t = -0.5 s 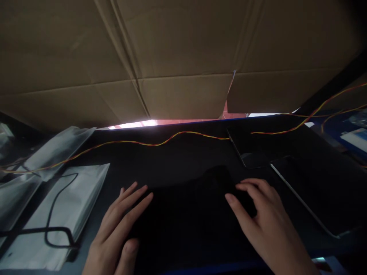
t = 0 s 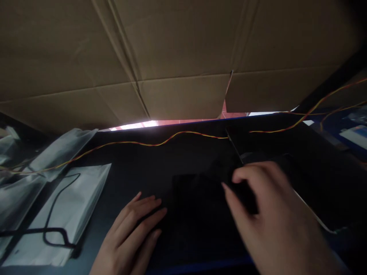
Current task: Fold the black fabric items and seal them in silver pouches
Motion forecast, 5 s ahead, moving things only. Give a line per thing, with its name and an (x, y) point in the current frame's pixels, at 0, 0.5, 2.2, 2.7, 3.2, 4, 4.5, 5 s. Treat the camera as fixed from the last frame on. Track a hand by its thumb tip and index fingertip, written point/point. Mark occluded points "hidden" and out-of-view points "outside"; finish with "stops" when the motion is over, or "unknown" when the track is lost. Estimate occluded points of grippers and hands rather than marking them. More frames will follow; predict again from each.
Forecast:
black fabric item: (201, 214) (197, 210) (194, 206) (197, 217) (223, 226) (197, 211) (195, 208) hidden
translucent silver zip pouch: (63, 214) (63, 214) (149, 206) (154, 209) (158, 213) (165, 214) (169, 212) (169, 215)
left hand: (151, 227)/(166, 212) (181, 227)/(187, 198) (160, 222)/(162, 198) unknown
right hand: (226, 187)/(228, 184) (222, 192)/(205, 186) (175, 214)/(169, 211) (183, 256)/(181, 205) (250, 248)/(233, 215) (182, 247)/(173, 236) (179, 234)/(164, 214) (182, 255)/(162, 233)

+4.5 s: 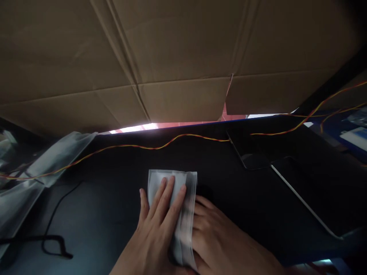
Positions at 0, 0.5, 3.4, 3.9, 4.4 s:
translucent silver zip pouch: (171, 218) (171, 221) (191, 227) (148, 194) hidden
left hand: (200, 256)/(183, 191) outside/(181, 195) (195, 270)/(185, 211) (151, 212)/(166, 191) unknown
right hand: (181, 242)/(166, 220) (185, 264)/(165, 241) (231, 204)/(222, 195) (233, 203)/(225, 182) (232, 203)/(221, 185)

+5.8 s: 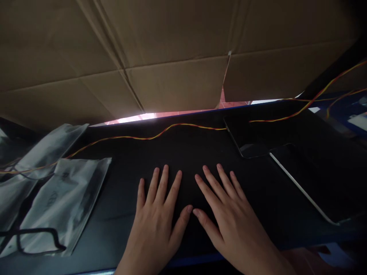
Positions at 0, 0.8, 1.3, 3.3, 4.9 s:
translucent silver zip pouch: (63, 205) (66, 203) hidden (161, 224) (37, 218)
left hand: (185, 205)/(182, 175) (101, 192)/(90, 171) unknown
right hand: (196, 210)/(195, 176) (196, 211)/(195, 177) (196, 209)/(195, 178) (208, 216)/(193, 214) (216, 189)/(209, 177)

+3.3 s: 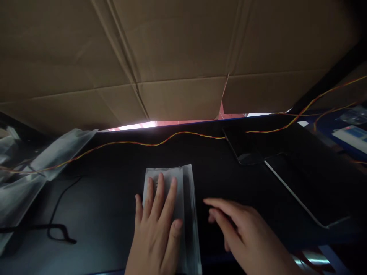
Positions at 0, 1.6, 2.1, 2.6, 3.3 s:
black fabric item: hidden (196, 198) (192, 211) (195, 213) (188, 201)
translucent silver zip pouch: (170, 218) (55, 215) stops
left hand: (172, 216)/(176, 185) (180, 214)/(188, 205) (153, 218)/(159, 211) (137, 224)/(141, 202) (162, 218)/(167, 194)
right hand: (210, 217)/(196, 215) (217, 189)/(211, 179) (229, 199)/(224, 181) (250, 203)/(242, 179) (211, 197)/(200, 186)

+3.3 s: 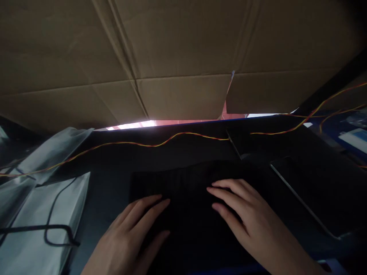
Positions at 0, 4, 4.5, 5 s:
black fabric item: (192, 210) (194, 224) (212, 220) (192, 221)
left hand: (164, 228)/(169, 202) (156, 243)/(179, 214) (145, 234)/(159, 199) (138, 243)/(157, 204)
right hand: (217, 206)/(205, 193) (232, 217)/(211, 209) (273, 201)/(278, 195) (213, 218)/(207, 216)

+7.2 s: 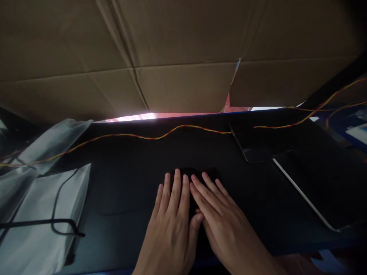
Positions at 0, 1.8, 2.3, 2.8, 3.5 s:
black fabric item: (194, 199) (196, 206) (197, 204) (200, 213) (198, 218)
translucent silver zip pouch: (47, 218) (117, 210) (130, 211) (144, 213) (167, 213)
left hand: (196, 211)/(191, 180) (141, 228)/(150, 200) unknown
right hand: (209, 208)/(188, 185) (200, 222)/(184, 204) (186, 237)/(173, 230) (192, 240)/(175, 219) (223, 239)/(195, 225)

